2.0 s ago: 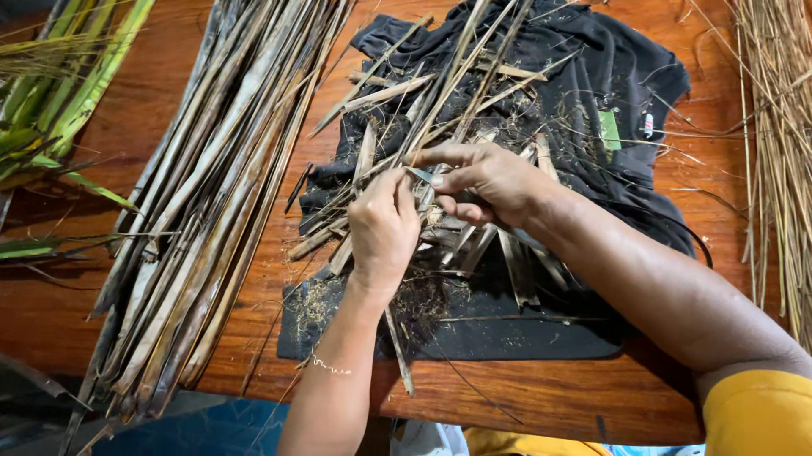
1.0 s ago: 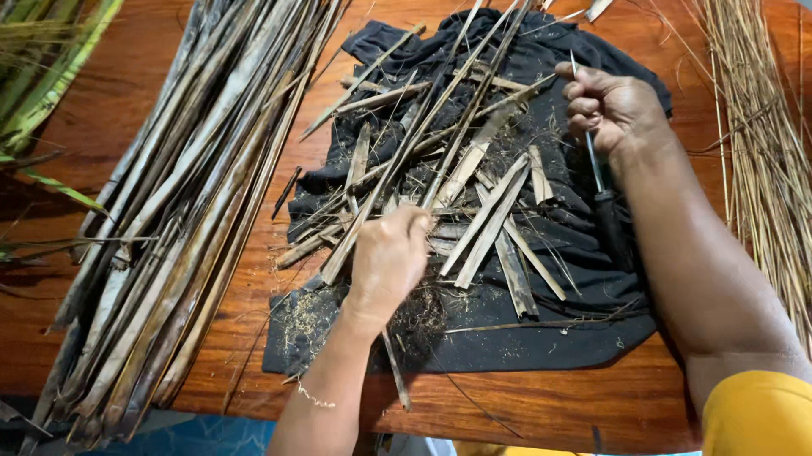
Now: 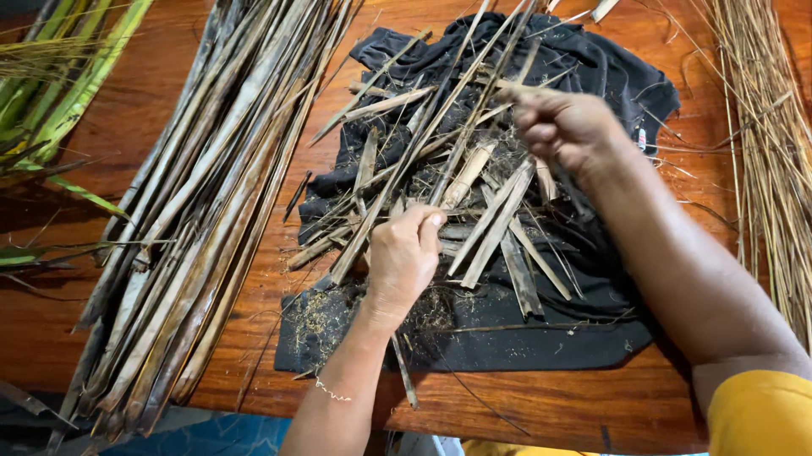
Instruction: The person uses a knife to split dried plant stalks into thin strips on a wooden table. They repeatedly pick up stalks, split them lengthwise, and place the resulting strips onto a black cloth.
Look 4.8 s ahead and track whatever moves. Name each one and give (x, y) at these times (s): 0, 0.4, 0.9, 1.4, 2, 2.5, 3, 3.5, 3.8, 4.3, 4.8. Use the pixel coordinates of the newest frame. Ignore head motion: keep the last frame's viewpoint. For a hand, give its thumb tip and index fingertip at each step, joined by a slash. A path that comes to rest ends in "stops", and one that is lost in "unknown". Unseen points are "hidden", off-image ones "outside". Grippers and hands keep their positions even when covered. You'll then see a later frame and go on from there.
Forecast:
knife with black handle: (548, 158) (508, 236) (584, 155) (503, 242) (507, 241) (501, 246) (514, 231) (560, 170) (499, 243) (500, 245) (508, 225)
thin palm leaf rib: (476, 114) (472, 121) (507, 118) (477, 118) (472, 122) (456, 125) (465, 126) (489, 130) (457, 133) (453, 132) (457, 140)
left hand: (433, 218)/(445, 219) (421, 207)/(428, 206) (435, 217)/(446, 216) (426, 207)/(432, 208) (423, 208)/(437, 208) (423, 207)/(437, 208) (428, 210)/(442, 212) (422, 224)/(432, 226) (423, 210)/(429, 206) (413, 209)/(417, 209) (420, 213)/(424, 213)
right hand: (523, 104)/(507, 95) (446, 196)/(426, 184) (543, 85)/(532, 87) (443, 197)/(428, 197) (454, 195)/(432, 178) (440, 202)/(418, 189) (457, 182)/(438, 176) (527, 103)/(519, 102) (439, 197)/(430, 191) (441, 197)/(426, 190) (453, 169)/(450, 173)

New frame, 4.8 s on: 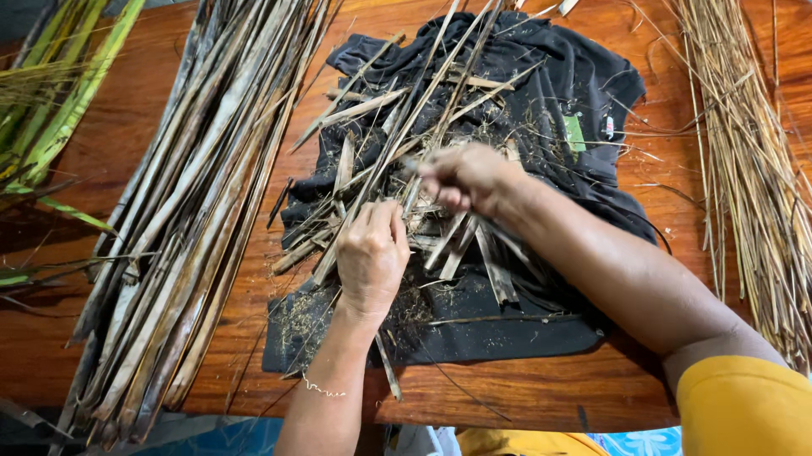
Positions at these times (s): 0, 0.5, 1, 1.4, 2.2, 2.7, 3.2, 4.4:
knife with black handle: (480, 218) (506, 189) (467, 235) (529, 161) (531, 155) (480, 237) (489, 199) (510, 172)
thin palm leaf rib: (425, 139) (448, 131) (430, 123) (454, 114) (447, 114) (445, 122) (425, 127) (447, 120)
left hand: (395, 212)/(398, 211) (398, 214)/(401, 215) (381, 202)/(387, 199) (387, 206)/(393, 206) (386, 204)/(392, 207) (394, 209)/(398, 209) (383, 202)/(385, 206) (394, 208)/(398, 206)
right hand: (424, 168)/(421, 171) (462, 131)/(453, 135) (407, 189)/(398, 186) (501, 89)/(487, 90) (496, 88)/(490, 95) (408, 188)/(406, 192) (439, 145)/(435, 154) (465, 121)/(458, 122)

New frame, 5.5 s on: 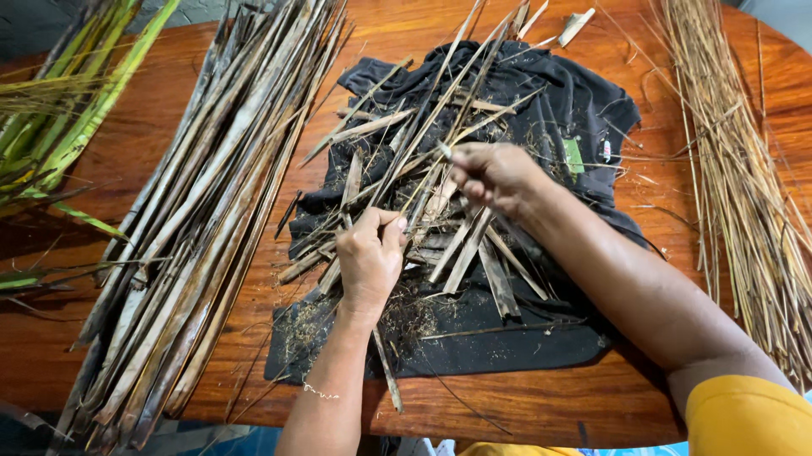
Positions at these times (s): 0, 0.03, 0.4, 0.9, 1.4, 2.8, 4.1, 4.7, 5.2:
knife with black handle: (495, 210) (495, 214) (493, 210) (484, 232) (490, 223) (563, 177) (495, 275) stops
thin palm leaf rib: (447, 146) (444, 144) (445, 148) (441, 150) (441, 148) (431, 128) (416, 182) (731, 146) (776, 204)
left hand: (400, 221)/(403, 224) (400, 221)/(403, 224) (398, 222)/(406, 223) (402, 222)/(409, 226) (405, 223)/(411, 228) (368, 211)/(371, 214) (361, 256)/(360, 256) (276, 330)/(289, 324) (256, 326)/(259, 323)
right hand: (453, 161)/(442, 160) (454, 162)/(441, 160) (452, 162)/(439, 157) (433, 190)/(418, 182) (437, 178)/(441, 182) (533, 94)/(528, 92) (399, 268)/(379, 257) (748, 138)/(706, 115) (796, 222)/(788, 207)

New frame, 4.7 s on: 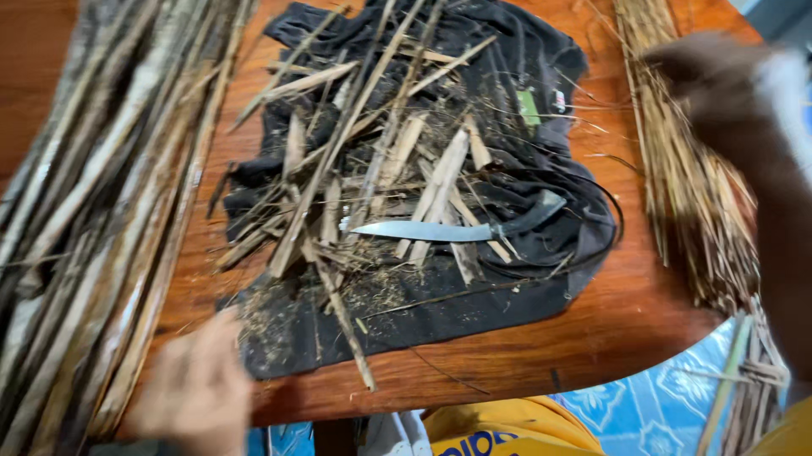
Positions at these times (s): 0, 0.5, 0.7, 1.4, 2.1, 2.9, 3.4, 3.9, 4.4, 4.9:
knife with black handle: (463, 232) (463, 232) (463, 232) (463, 232) (456, 227) (452, 237) (423, 212) (411, 200) (423, 223) (427, 218)
thin palm leaf rib: (672, 89) (699, 147) hidden hidden hidden hidden hidden hidden hidden hidden
long tan dried palm leaf: (180, 215) (180, 215) (180, 215) (180, 215) (178, 202) (268, 127) (323, 126) (332, 136) (372, 118) (384, 114)
left hand: (220, 322)/(235, 313) (193, 321)/(197, 317) (199, 307)/(202, 301) (174, 289)/(163, 280) (162, 284)/(154, 285) (280, 178)/(267, 158) (303, 165)/(291, 163) (308, 179)/(310, 193) (318, 186)/(329, 193) (350, 183)/(346, 169)
right hand: (688, 80)/(650, 57) (716, 163)/(708, 149) (690, 156)/(693, 129) (412, 199)/(423, 204) (406, 232)/(406, 215) (416, 234)/(403, 216) (398, 197)/(384, 194) (394, 161)/(389, 168) (383, 190)/(362, 173) (382, 181)/(367, 163)

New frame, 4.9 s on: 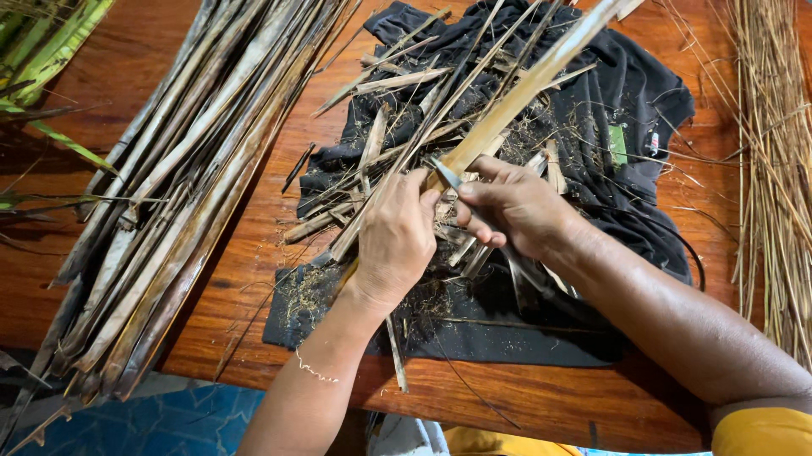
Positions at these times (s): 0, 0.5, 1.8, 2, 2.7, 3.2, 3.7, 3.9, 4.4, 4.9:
knife with black handle: (505, 241) (494, 249) (528, 214) (607, 179) (548, 219) (624, 174) (720, 132) (670, 155) (538, 221) (555, 185)
long tan dried palm leaf: (485, 129) (487, 135) (482, 151) (482, 150) (473, 165) (436, 134) (311, 113) (436, 150) (478, 163) (475, 161)
left hand: (430, 189)/(428, 174) (427, 197)/(445, 198) (438, 207)/(442, 222) (409, 212)/(418, 228) (445, 217)/(429, 202) (332, 192)/(350, 191) (309, 158)/(313, 152) (389, 171)/(368, 157) (430, 192)/(438, 176) (416, 215)/(414, 202)
right hand: (461, 193)/(449, 172) (450, 212)/(432, 186) (498, 164)/(493, 157) (587, 107)/(580, 95) (531, 133)/(535, 122) (633, 90)/(644, 87) (773, 46)/(798, 47) (678, 51)/(696, 34) (489, 164)/(473, 159) (526, 127)/(528, 128)

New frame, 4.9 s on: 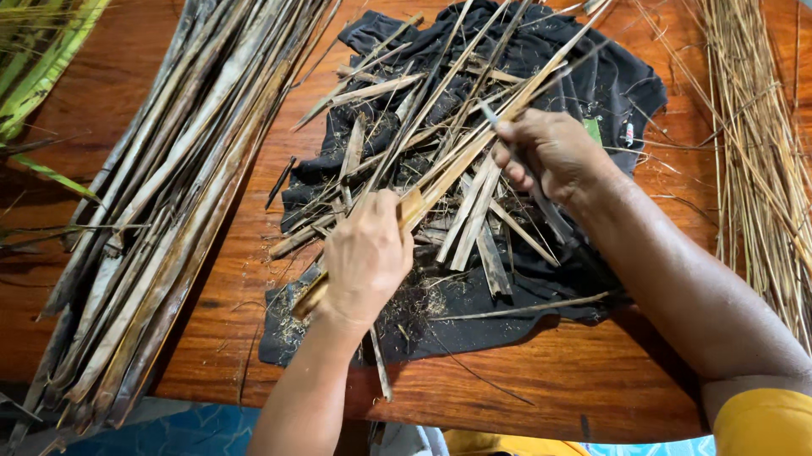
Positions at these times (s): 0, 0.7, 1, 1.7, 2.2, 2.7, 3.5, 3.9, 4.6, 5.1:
knife with black handle: (533, 184) (501, 239) (524, 211) (516, 236) (512, 236) (561, 178) (560, 188) (498, 246) (495, 251) (542, 202)
long tan dried palm leaf: (454, 165) (464, 153) (469, 148) (466, 151) (470, 146) (469, 148) (467, 154) (463, 154) (465, 156) (450, 154)
left hand: (399, 222)/(395, 210) (421, 215)/(427, 225) (424, 224)/(430, 220) (420, 217)/(423, 201) (409, 211)/(411, 193) (423, 203)/(422, 195) (420, 205)/(423, 200) (413, 201)/(411, 194) (418, 213)/(423, 217) (396, 203)/(395, 210)
right hand: (500, 128)/(502, 128) (448, 198)/(423, 182) (475, 160)/(453, 150) (463, 179)/(439, 163) (458, 193)/(432, 179) (524, 107)/(509, 106) (519, 120)/(514, 113) (450, 196)/(430, 183) (447, 196)/(426, 184) (501, 128)/(492, 123)

